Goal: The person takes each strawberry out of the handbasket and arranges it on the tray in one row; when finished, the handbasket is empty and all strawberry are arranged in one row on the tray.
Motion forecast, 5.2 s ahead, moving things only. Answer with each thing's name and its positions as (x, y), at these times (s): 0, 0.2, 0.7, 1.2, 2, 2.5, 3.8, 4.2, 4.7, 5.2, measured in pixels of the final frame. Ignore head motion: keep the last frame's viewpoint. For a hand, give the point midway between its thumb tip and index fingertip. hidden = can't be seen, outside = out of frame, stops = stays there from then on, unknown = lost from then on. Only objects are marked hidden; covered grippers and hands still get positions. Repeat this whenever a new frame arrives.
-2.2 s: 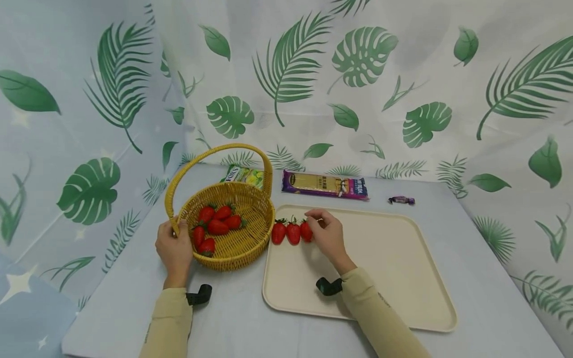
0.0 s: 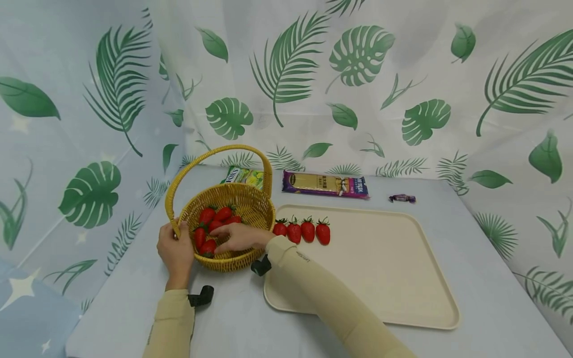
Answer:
red strawberry: (208, 248) (208, 248) (205, 248) (209, 251) (216, 241) (234, 239) (298, 235) (312, 235) (325, 234) (331, 236)
right hand: (222, 243) (221, 247) (218, 247) (218, 254) (223, 244) (242, 234) (306, 224) (321, 226) (333, 224) (342, 225)

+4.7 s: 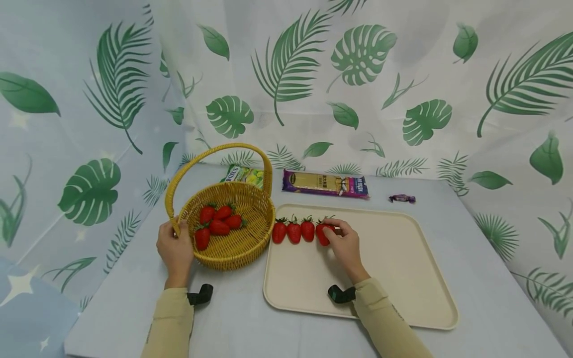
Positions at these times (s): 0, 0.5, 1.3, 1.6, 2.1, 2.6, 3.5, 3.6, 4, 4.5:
red strawberry: (325, 234) (331, 235) (341, 233) (338, 232) stops
right hand: (333, 224) (341, 225) (350, 225) (350, 226) (347, 227) (355, 220) (262, 217) (256, 216) (244, 212) (242, 212)

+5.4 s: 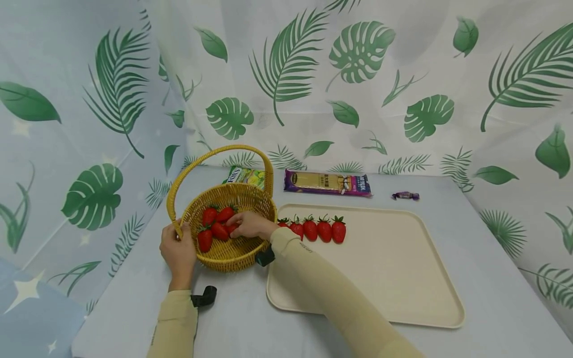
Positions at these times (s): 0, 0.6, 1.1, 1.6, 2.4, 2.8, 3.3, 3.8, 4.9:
red strawberry: (233, 228) (233, 234) (234, 232) (234, 226) (236, 225) (252, 225) (282, 227) (322, 227) (361, 224)
right hand: (238, 231) (241, 238) (243, 238) (242, 229) (241, 226) (260, 223) (294, 220) (328, 223) (374, 217)

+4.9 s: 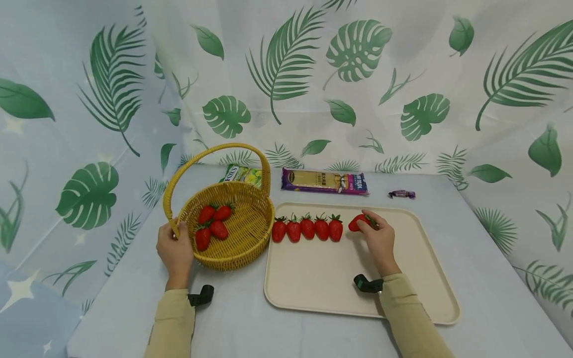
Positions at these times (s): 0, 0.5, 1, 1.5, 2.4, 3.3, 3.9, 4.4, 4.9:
right hand: (370, 216) (375, 216) (370, 221) (367, 224) (364, 224) (348, 221) (305, 224) (266, 216) (240, 219)

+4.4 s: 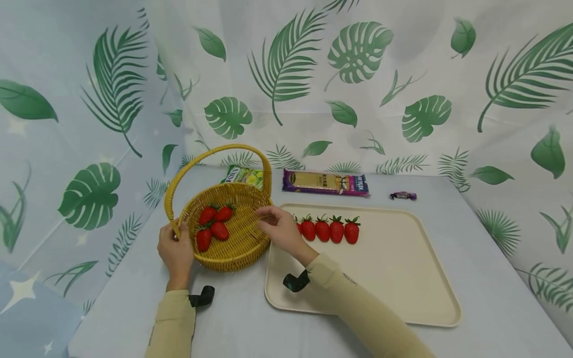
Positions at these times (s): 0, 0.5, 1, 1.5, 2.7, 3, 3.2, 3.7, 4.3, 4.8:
red strawberry: (219, 231) (219, 231) (219, 231) (219, 231) (217, 249) (218, 246) (217, 238) (231, 235) (267, 231) (292, 237)
right hand: (267, 217) (241, 220) (232, 222) (229, 226) (223, 250) (223, 244) (221, 235) (236, 232) (272, 226) (297, 231)

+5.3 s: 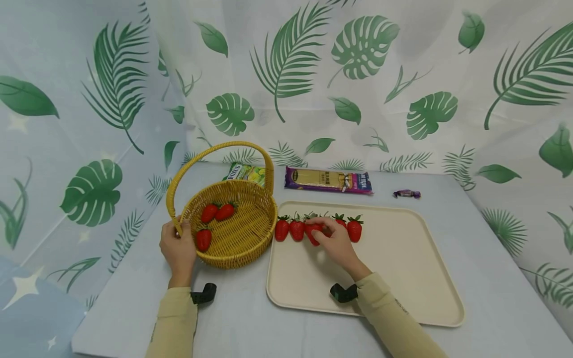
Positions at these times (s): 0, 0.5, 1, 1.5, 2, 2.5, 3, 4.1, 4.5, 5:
red strawberry: (314, 233) (345, 228) (369, 225) (375, 229) (372, 229) stops
right hand: (320, 227) (351, 217) (375, 215) (381, 221) (378, 222) (381, 220) (381, 222) (351, 216) (310, 218) (275, 221)

